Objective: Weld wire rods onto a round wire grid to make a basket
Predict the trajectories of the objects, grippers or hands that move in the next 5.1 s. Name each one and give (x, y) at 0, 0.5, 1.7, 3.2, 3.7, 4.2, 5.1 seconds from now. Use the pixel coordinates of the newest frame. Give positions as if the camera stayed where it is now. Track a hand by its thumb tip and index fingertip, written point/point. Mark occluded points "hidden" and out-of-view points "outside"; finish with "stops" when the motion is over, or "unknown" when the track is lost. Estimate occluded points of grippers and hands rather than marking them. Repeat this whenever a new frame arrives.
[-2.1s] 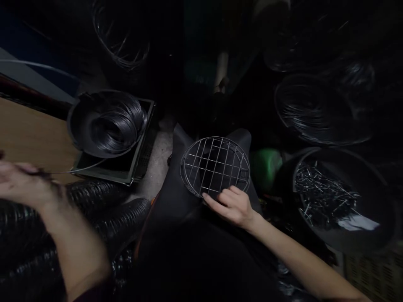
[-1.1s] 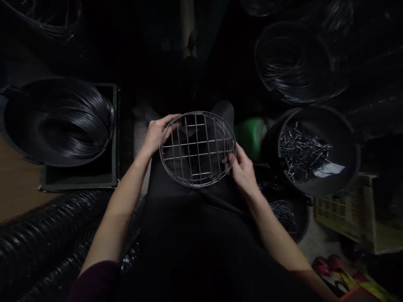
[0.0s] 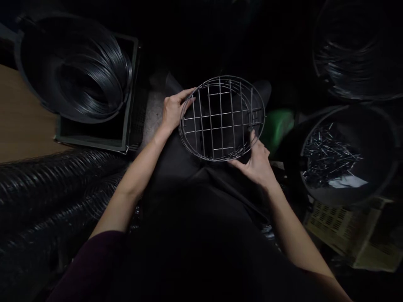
round wire grid basket: (222, 119) (221, 120) (220, 118) hidden (248, 91) (243, 95) (241, 65)
short wire rods: hidden hidden hidden hidden (350, 125) (390, 126) (236, 73)
right hand: (229, 156)/(250, 128) (233, 152)/(250, 128) (255, 133)/(253, 123) (321, 129)/(320, 126) (342, 120)/(335, 121) (370, 121)/(372, 114) (238, 81)/(230, 68)

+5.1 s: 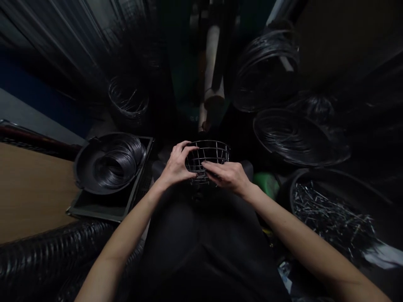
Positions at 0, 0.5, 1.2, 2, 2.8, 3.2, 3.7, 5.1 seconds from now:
round wire grid basket: (208, 162) (210, 152) (210, 147) (207, 144) (204, 135) (199, 135) (203, 153) (201, 142)
short wire rods: (205, 166) (207, 156) (208, 145) (207, 138) hidden hidden hidden hidden
left hand: (195, 172)/(197, 148) (197, 164)/(199, 142) (198, 157)/(200, 134) (201, 150)/(195, 117) (198, 140)/(186, 106) (186, 148)/(168, 124) (197, 164)/(196, 145) (200, 145)/(197, 125)
right hand: (207, 171)/(202, 164) (211, 162)/(204, 157) (211, 155)/(205, 150) (208, 146)/(203, 140) (231, 128)/(226, 130) (243, 194)/(241, 199) (203, 160)/(205, 159) (214, 140)/(211, 139)

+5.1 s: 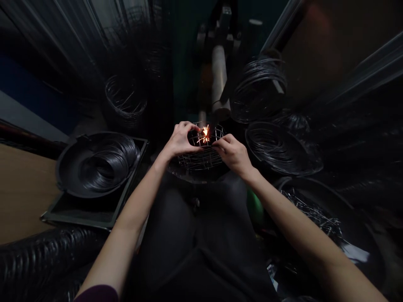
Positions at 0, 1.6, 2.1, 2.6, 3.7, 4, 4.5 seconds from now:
round wire grid basket: (203, 147) (198, 130) (199, 154) (209, 164) (207, 152) (207, 151) (204, 146)
short wire rods: hidden (288, 199) (280, 191) (215, 173) (209, 151) (208, 149) (212, 144)
left hand: (201, 149)/(199, 130) (185, 158)/(178, 129) (185, 160)/(166, 134) (202, 177)/(204, 154) (200, 162)/(200, 141) (200, 160)/(200, 139) (200, 152)/(198, 131)
right hand: (215, 146)/(212, 145) (289, 201)/(289, 199) (277, 192)/(277, 192) (218, 176)/(215, 176) (213, 159)/(206, 155) (212, 156)/(206, 153) (217, 147)/(215, 147)

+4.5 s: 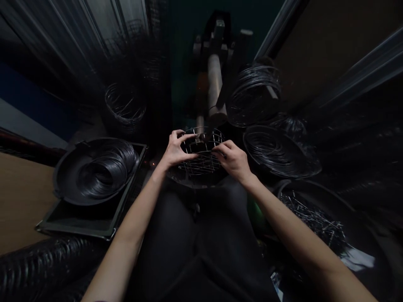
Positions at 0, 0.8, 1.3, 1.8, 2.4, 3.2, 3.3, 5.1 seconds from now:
round wire grid basket: (201, 151) (200, 143) (200, 164) (207, 162) (206, 156) (202, 152) (200, 149) (199, 136)
short wire rods: (210, 149) (238, 189) (209, 173) (207, 163) (206, 155) hidden hidden hidden
left hand: (198, 157)/(196, 137) (184, 161)/(169, 134) (190, 177)/(188, 151) (196, 173)/(201, 152) (194, 165)/(199, 145) (195, 155)/(196, 134) (194, 151)/(195, 131) (185, 154)/(165, 128)
right hand: (214, 152)/(212, 152) (241, 190)/(234, 191) (211, 180)/(210, 177) (211, 171)/(205, 165) (210, 162)/(203, 157) (213, 149)/(213, 148) (213, 145)/(214, 145) (293, 199)/(292, 205)

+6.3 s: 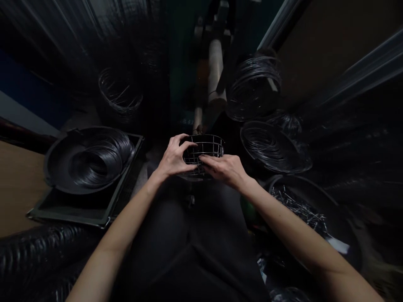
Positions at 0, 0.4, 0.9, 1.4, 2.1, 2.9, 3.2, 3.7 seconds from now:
round wire grid basket: (203, 155) (203, 150) (201, 152) (198, 139) (192, 144) (200, 152) (203, 152) (203, 151)
short wire rods: (201, 156) (202, 147) (209, 150) (209, 135) (219, 170) (202, 149) stops
left hand: (195, 165)/(195, 146) (196, 157)/(196, 139) (197, 152)/(194, 133) (197, 140)/(192, 120) (179, 151)/(164, 130) (191, 160)/(193, 141) (194, 159)/(195, 140) (194, 159)/(195, 138)
right hand: (204, 164)/(199, 158) (205, 156)/(200, 149) (209, 150)/(208, 148) (209, 135)/(208, 136) (221, 169)/(219, 168) (209, 160)/(200, 151) (214, 159)/(202, 151) (214, 157)/(201, 150)

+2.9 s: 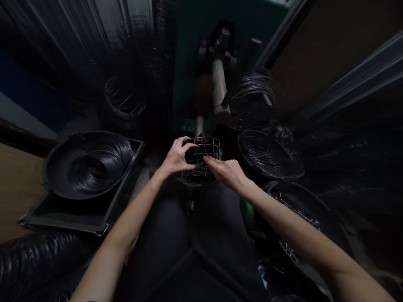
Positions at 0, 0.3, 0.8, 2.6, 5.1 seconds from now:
round wire grid basket: (202, 158) (204, 157) (205, 157) (199, 143) (199, 143)
left hand: (194, 165)/(197, 147) (197, 164)/(199, 146) (197, 164)/(199, 144) (165, 157)/(162, 155) outside
right hand: (212, 166)/(203, 157) (216, 165)/(205, 156) (216, 163)/(204, 156) (268, 215)/(272, 218) unknown

